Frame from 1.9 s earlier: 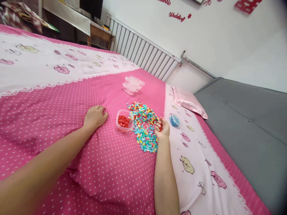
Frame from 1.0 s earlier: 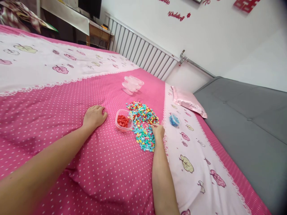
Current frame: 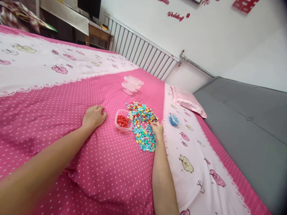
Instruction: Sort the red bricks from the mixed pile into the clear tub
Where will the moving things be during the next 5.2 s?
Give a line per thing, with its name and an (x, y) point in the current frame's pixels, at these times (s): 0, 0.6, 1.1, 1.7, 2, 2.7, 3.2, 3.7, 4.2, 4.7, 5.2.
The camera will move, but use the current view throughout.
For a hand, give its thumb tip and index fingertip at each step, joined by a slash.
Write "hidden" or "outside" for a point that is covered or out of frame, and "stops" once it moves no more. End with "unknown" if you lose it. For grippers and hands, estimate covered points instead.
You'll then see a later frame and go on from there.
handful of red bricks: hidden (163, 126) hidden hidden hidden (157, 123) (149, 122) (144, 121) (130, 115) hidden hidden
right hand: (151, 124)/(151, 124) (165, 121)/(166, 121) (157, 120)/(154, 119) (150, 125)/(149, 123) (152, 122)/(152, 121) (160, 119)/(161, 116) (152, 118)/(151, 114) (146, 114)/(146, 112) (139, 107)/(129, 110) (149, 106)/(141, 107) (151, 123)/(151, 123)

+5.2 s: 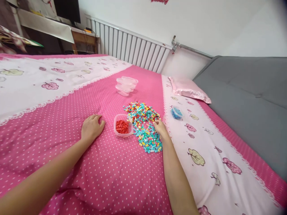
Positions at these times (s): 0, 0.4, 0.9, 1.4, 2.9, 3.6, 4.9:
small heap of mostly turquoise bricks: (150, 140) (150, 140) (151, 144) (152, 145) (158, 144) (156, 141) (156, 141)
left hand: (103, 121)/(101, 116) (104, 120)/(101, 116) (104, 120)/(101, 116) (104, 121)/(101, 116) (85, 134)/(90, 130) (81, 151)/(89, 145) (90, 149)/(95, 144)
right hand: (153, 122)/(152, 122) (140, 126)/(141, 126) (138, 136)/(137, 136) (139, 133)/(137, 128) (139, 135)/(138, 134) (150, 161)/(167, 150) (150, 159)/(166, 149)

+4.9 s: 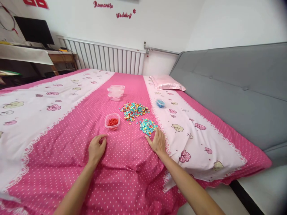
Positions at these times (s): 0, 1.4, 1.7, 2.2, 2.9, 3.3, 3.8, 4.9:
left hand: (106, 138)/(108, 136) (133, 126)/(134, 125) (128, 125)/(130, 123) (126, 125)/(129, 123) (123, 124)/(129, 123) stops
right hand: (147, 135)/(156, 127) (129, 115)/(125, 113) (132, 118)/(129, 120) (136, 117)/(133, 117) (134, 118)/(131, 118) (132, 120)/(131, 121) (129, 118)/(127, 118) (129, 119)/(128, 120)

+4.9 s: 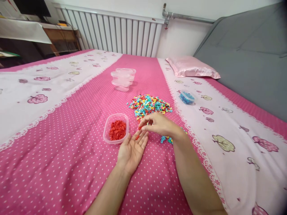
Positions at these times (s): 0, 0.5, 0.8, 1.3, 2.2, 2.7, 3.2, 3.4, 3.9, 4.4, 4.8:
right hand: (144, 126)/(140, 125) (140, 121)/(140, 119) (139, 123)/(139, 120) (142, 126)/(141, 123) (145, 125)/(141, 125) (146, 123)/(143, 122) (152, 115)/(148, 115) (150, 118)/(146, 116) (153, 120)/(149, 117) (152, 119)/(150, 117) (154, 121)/(152, 121)

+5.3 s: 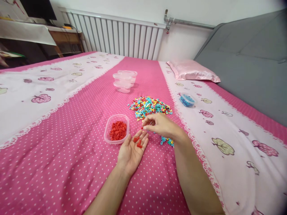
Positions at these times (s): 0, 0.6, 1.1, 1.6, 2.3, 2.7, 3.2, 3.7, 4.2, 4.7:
right hand: (145, 126)/(143, 126) (150, 121)/(148, 120) (151, 121)/(150, 119) (144, 132)/(142, 131) (148, 124)/(147, 123) (151, 122)/(150, 121) (147, 127)/(145, 127) (146, 119)/(142, 117) (147, 120)/(145, 120) (153, 120)/(150, 120)

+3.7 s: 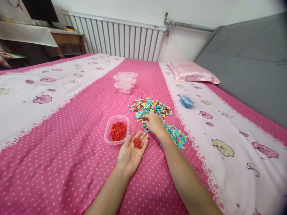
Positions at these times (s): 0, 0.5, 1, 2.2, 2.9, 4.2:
right hand: (146, 120)/(142, 118) (147, 121)/(145, 121) (153, 121)/(150, 121) (153, 120)/(144, 120) (149, 123)/(145, 122) (146, 121)/(141, 119)

